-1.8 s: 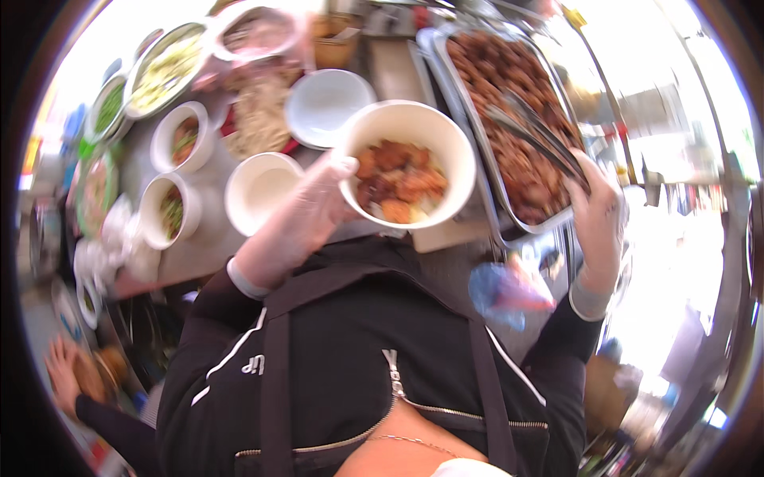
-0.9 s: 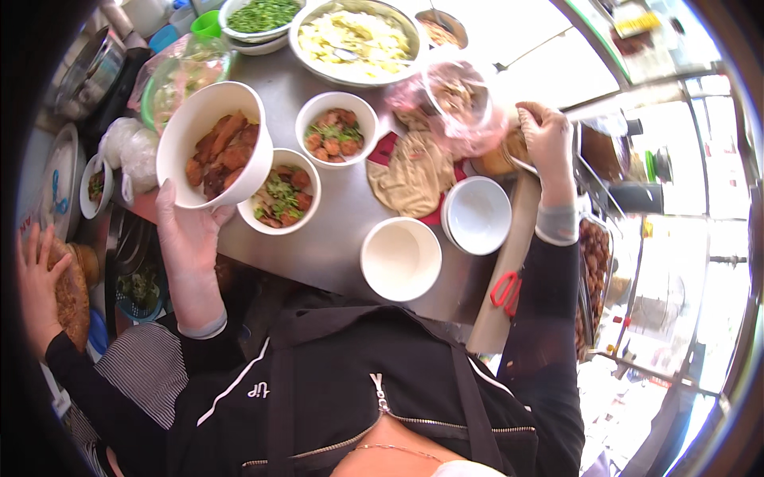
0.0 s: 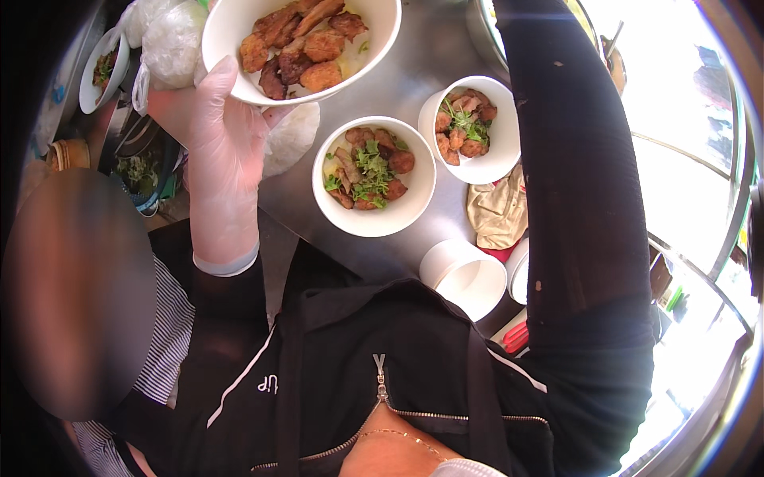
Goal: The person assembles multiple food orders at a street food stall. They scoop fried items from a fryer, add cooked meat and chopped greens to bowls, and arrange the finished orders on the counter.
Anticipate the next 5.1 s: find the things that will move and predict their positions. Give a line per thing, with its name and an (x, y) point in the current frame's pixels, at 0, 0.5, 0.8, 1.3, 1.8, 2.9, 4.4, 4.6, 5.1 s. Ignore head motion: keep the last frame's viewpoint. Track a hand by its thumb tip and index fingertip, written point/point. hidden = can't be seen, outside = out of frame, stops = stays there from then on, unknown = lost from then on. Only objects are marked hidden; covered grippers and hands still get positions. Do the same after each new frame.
white paper bowl: (301, 42) (360, 16) (393, 17) (495, 143) (530, 215) (560, 219) (368, 17) stops
white paper bowl: (466, 281) (466, 281) (466, 281) (466, 281) (466, 281) (466, 281) (471, 290) (480, 301) (503, 273)
bunch of chopped green herbs: hidden hidden outside (479, 147) (525, 215) (557, 220) (377, 51) stops
small condiment spoon: hidden hidden hidden (625, 300) (593, 227) (600, 238) (603, 246) stops
left hand: (227, 58)/(245, 31) (300, 26)/(303, 7) (331, 27)/(330, 8) (479, 169)/(484, 112) (534, 241)/(536, 191) (572, 232)/(569, 202) (420, 92)/(408, 39) (480, 276)/(497, 248) (469, 254)/(488, 174)
right hand: outside outside outside (614, 214)/(627, 202) (592, 228)/(597, 229) (600, 263)/(603, 264) (505, 259)/(507, 261) (512, 264)/(514, 264) (588, 197)/(586, 188)

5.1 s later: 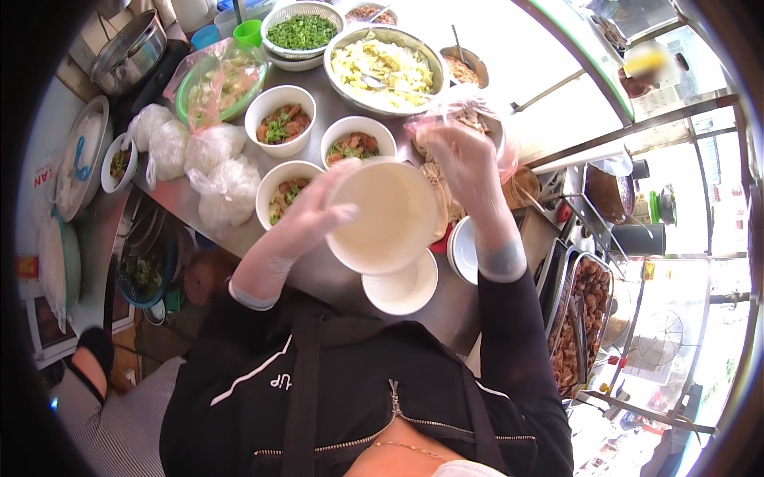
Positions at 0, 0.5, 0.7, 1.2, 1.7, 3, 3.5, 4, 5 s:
white paper bowl: (382, 217) (281, 145) (300, 143) (308, 135) (318, 116) (381, 170) (508, 349) (543, 392) (559, 393)
metal tongs: (579, 334) (579, 334) (579, 334) (579, 334) (579, 334) (579, 334) (598, 350) (577, 394) (588, 402)
metal serving spoon: (384, 85) (389, 82) (392, 72) (377, 93) (372, 89) (399, 94) stops
scoop of pale yellow vegetable slices: hidden hidden hidden hidden (362, 91) (382, 182) (490, 356) (521, 391) (535, 391)
first portion of grilled pork slices: hidden hidden hidden hidden hidden hidden hidden (575, 362) (592, 364)
left hand: (348, 210)/(355, 165) (249, 157)/(259, 137) (263, 149)/(273, 132) (258, 124)/(285, 120) (281, 114)/(287, 108) (326, 148)/(344, 141) (491, 320)/(490, 307) (541, 365)/(533, 347) (559, 366)/(549, 347)
right hand: (427, 139)/(425, 136) (418, 87)/(416, 88) (415, 82)/(413, 84) (387, 94)/(385, 95) (382, 89)/(377, 90) (568, 277)/(580, 266) (589, 381)/(596, 372) (570, 420)/(575, 413) (573, 434)/(582, 425)

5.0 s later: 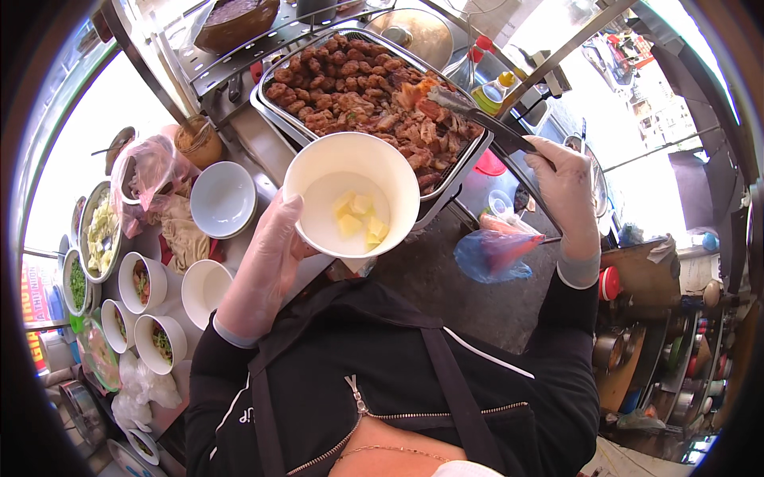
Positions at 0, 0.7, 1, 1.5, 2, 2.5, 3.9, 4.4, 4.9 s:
white paper bowl: (351, 196) (340, 206) (346, 194) (342, 206) (327, 208) (293, 201) (271, 167) (273, 161) (270, 153)
metal tongs: (483, 119) (475, 142) (486, 124) (401, 170) (372, 206) (445, 114) (344, 82) (333, 43) (325, 80)
scoop of pale yellow vegetable slices: (359, 218) (354, 227) (358, 221) (353, 227) (340, 231) (314, 226) (291, 185) (295, 179) hidden
first portion of grilled pork slices: (418, 94) (318, 224) (324, 212) (320, 214) (311, 225) (286, 229) (278, 195) (278, 188) (275, 180)
second portion of grilled pork slices: hidden (415, 123) (421, 77) (335, 154) (315, 200) (298, 192) (275, 165) (277, 161) (273, 152)
browned meatball: hidden hidden hidden hidden hidden hidden (304, 97) (290, 193) (288, 187)
left hand: (295, 189)/(317, 171) (284, 205)/(304, 183) (294, 193)/(310, 169) (298, 213)/(309, 175) (283, 219)/(293, 181) (246, 215)/(254, 186) (233, 183)/(244, 163) (232, 174)/(245, 159) (234, 167)/(243, 154)
right hand: (531, 161)/(525, 140) (516, 166)/(514, 154) (529, 164)/(525, 140) (481, 178)/(471, 158) (469, 198)/(446, 179) (495, 130)/(490, 112) (418, 93)/(407, 78) (392, 30)/(376, 28) (415, 76)/(396, 57)

